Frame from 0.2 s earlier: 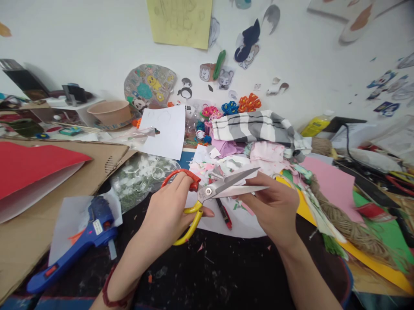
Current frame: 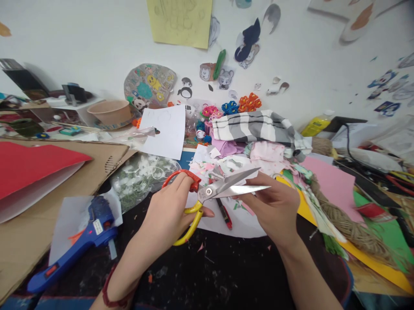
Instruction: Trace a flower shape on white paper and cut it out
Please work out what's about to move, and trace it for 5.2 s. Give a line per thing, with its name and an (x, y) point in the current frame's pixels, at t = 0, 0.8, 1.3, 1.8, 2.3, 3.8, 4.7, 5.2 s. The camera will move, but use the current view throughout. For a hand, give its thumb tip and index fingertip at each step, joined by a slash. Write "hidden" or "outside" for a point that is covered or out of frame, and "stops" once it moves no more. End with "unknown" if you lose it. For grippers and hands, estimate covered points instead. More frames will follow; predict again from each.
scissors with red and yellow handles: (209, 191) (210, 192) (209, 193) (206, 192) (210, 191) (209, 192) (207, 190) (187, 179)
small white paper cutout: (241, 175) (241, 176) (242, 177) (241, 172) (238, 169) (240, 177) (244, 174) (229, 182)
right hand: (234, 191)/(239, 188) (234, 191)/(238, 186) (234, 191)/(238, 186) (240, 182)/(245, 179) (238, 188)/(242, 186) (239, 189)/(243, 185) (236, 188)/(239, 187) (227, 198)/(229, 198)

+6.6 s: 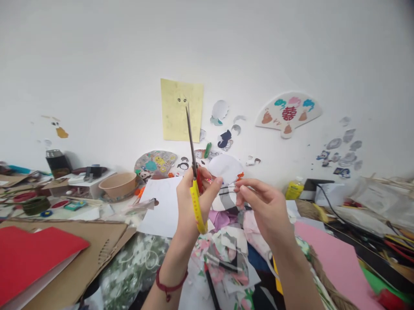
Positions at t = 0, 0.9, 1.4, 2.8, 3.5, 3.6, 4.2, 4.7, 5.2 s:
scissors with red and yellow handles: (195, 172) (203, 172) (206, 174) (208, 176) (210, 176) (210, 176) (210, 176) (212, 176) (220, 187)
small white paper cutout: (225, 168) (235, 174) (237, 174) (240, 174) (241, 174) (241, 174) (241, 174) (241, 174) (249, 179)
left hand: (223, 176)/(210, 179) (232, 182)/(218, 182) (235, 182)/(220, 183) (237, 184)/(223, 184) (240, 186)/(224, 186) (240, 186)/(223, 186) (240, 186)/(224, 185) (241, 186)/(225, 186) (220, 199)/(207, 193)
right hand: (238, 186)/(235, 185) (242, 192)/(245, 193) (242, 193)/(245, 193) (244, 193)/(248, 194) (245, 194)/(247, 196) (245, 194)/(248, 197) (247, 193)/(248, 195) (246, 192)/(249, 195) (263, 191)/(267, 195)

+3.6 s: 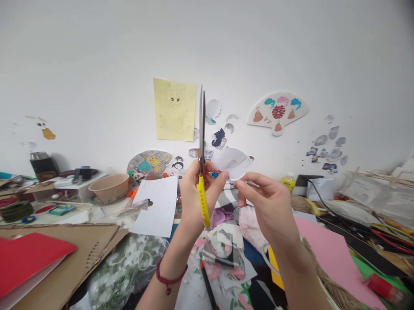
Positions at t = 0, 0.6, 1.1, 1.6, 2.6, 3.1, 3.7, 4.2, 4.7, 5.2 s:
scissors with red and yellow handles: (201, 165) (201, 165) (203, 166) (212, 177) (221, 185) (223, 186) (223, 186) (224, 185) stops
small white paper cutout: (231, 163) (231, 162) (231, 162) (239, 167) (256, 172) (260, 171) (262, 170) (264, 169) stops
left hand: (230, 173)/(215, 174) (230, 173)/(215, 174) (231, 173)/(216, 175) (212, 189)/(199, 184) (218, 199)/(205, 189) (220, 201)/(206, 191) (219, 201)/(205, 192) (217, 199)/(205, 192) (215, 198)/(207, 192) (214, 198)/(208, 193)
right hand: (235, 181)/(238, 185) (237, 180)/(239, 183) (236, 180)/(240, 182) (252, 178)/(256, 181) (250, 189)/(254, 184) (250, 189)/(256, 186) (252, 188)/(256, 184) (252, 187)/(257, 184) (253, 183)/(256, 185) (252, 182)/(256, 184)

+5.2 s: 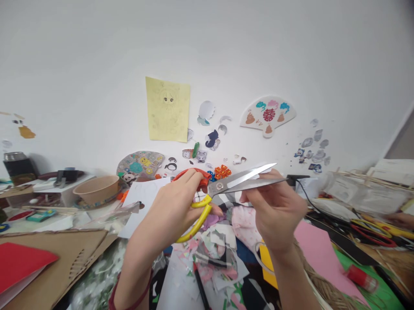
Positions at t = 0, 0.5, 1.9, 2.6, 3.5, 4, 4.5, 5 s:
scissors with red and yellow handles: (220, 186) (221, 187) (224, 186) (225, 186) (226, 186) (204, 166) (201, 166) (211, 165)
small white paper cutout: (257, 171) (258, 169) (265, 167) (268, 169) (264, 169) (245, 169) (230, 169) (234, 174)
left hand: (208, 200)/(202, 195) (211, 201)/(204, 196) (216, 200)/(203, 196) (216, 200)/(205, 196) (223, 199)/(204, 199) (231, 174)/(217, 189) (224, 181)/(208, 184) (223, 183)/(211, 186)
right hand: (245, 183)/(248, 185) (247, 183)/(248, 189) (262, 179)/(261, 182) (262, 180)/(265, 181) (262, 179)/(264, 182) (246, 182)/(246, 179) (231, 187)/(228, 185) (230, 190)/(227, 184)

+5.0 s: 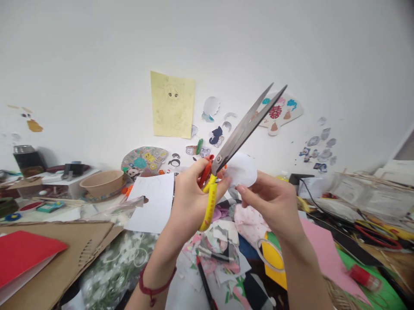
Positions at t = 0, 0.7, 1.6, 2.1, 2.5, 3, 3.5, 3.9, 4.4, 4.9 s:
scissors with red and yellow handles: (219, 161) (213, 161) (220, 179) (225, 179) (227, 178) (227, 179) (221, 181) (224, 180) (227, 180) (230, 180)
small white paper cutout: (241, 171) (272, 157) (304, 155) (285, 158) (276, 157) (274, 159) (277, 158) (271, 161) (268, 161) (273, 159)
left hand: (230, 179)/(218, 182) (216, 175)/(206, 173) (220, 189)/(206, 183) (225, 189)/(210, 184) (229, 187)/(210, 185) (228, 189)/(211, 185) (216, 195)/(206, 182) (221, 194)/(212, 183) (228, 192)/(216, 185) (228, 191)/(217, 186)
right hand: (237, 187)/(233, 180) (261, 171)/(258, 167) (282, 169)/(282, 170) (265, 174)/(267, 178) (259, 175)/(261, 181) (259, 178)/(259, 177) (261, 176)/(261, 173) (256, 181)/(256, 179) (252, 181)/(255, 186) (255, 180)/(258, 187)

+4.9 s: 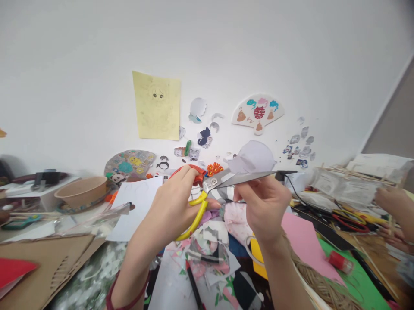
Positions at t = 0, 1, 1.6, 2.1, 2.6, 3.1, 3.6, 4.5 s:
right hand: (236, 180)/(239, 187) (245, 173)/(245, 175) (244, 173)/(246, 182) (246, 173)/(246, 180) (247, 174)/(246, 179) (250, 174)/(249, 179) (254, 173)/(252, 177) (247, 177)/(248, 179)

